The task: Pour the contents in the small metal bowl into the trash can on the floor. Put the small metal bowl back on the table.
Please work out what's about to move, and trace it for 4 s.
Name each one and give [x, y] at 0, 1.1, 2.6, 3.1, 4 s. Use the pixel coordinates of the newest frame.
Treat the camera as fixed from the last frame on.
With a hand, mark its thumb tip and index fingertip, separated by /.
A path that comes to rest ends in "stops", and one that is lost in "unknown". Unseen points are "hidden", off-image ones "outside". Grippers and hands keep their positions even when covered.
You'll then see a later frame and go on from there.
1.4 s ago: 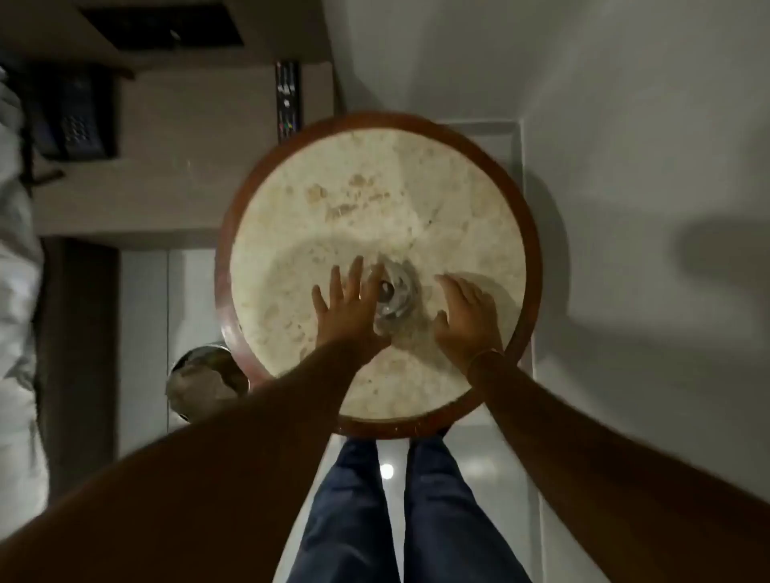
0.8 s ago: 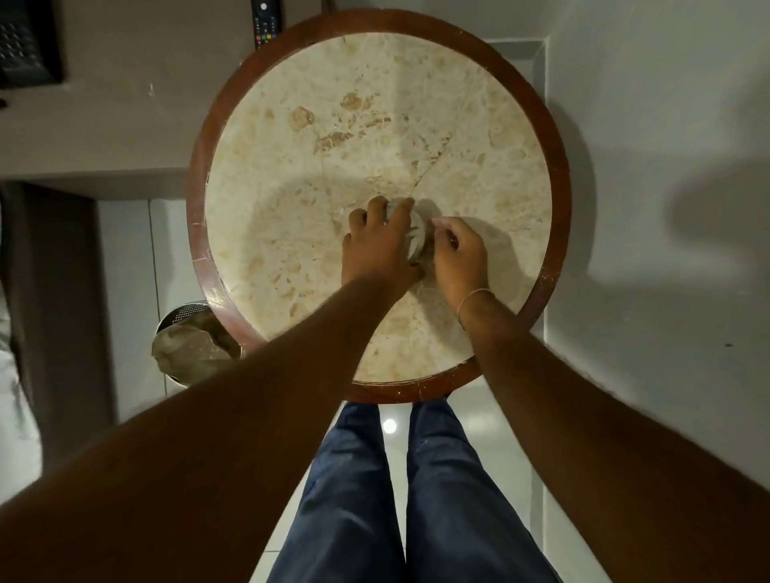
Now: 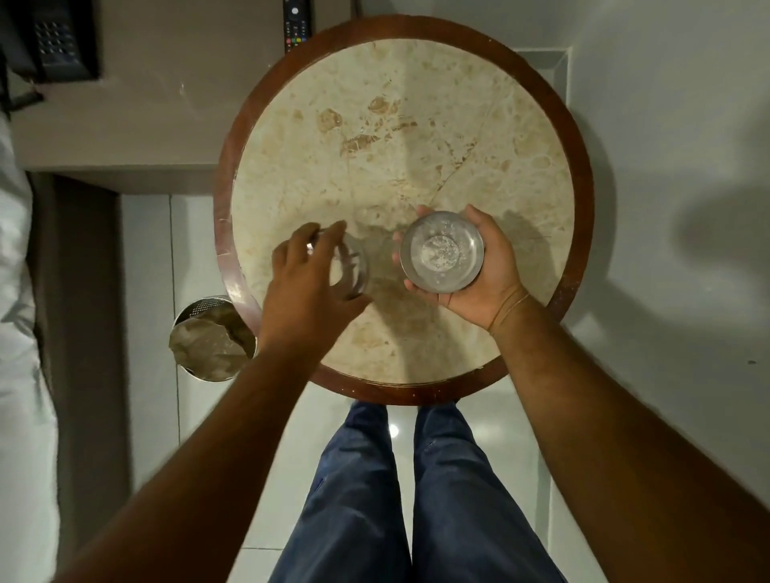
small metal bowl: [442, 252] [122, 382] [95, 365] [150, 300] [404, 245]
round metal lid with hole: [337, 264] [132, 492] [163, 445] [156, 405] [397, 239]
left hand: [371, 298]/[337, 220] [172, 472]/[107, 477] [168, 424]/[155, 422] [130, 385]/[170, 380] [433, 287]/[403, 186]
right hand: [460, 212]/[415, 218] [119, 392]/[119, 346] [80, 377]/[106, 320] [159, 264]/[163, 253] [419, 206]/[384, 212]

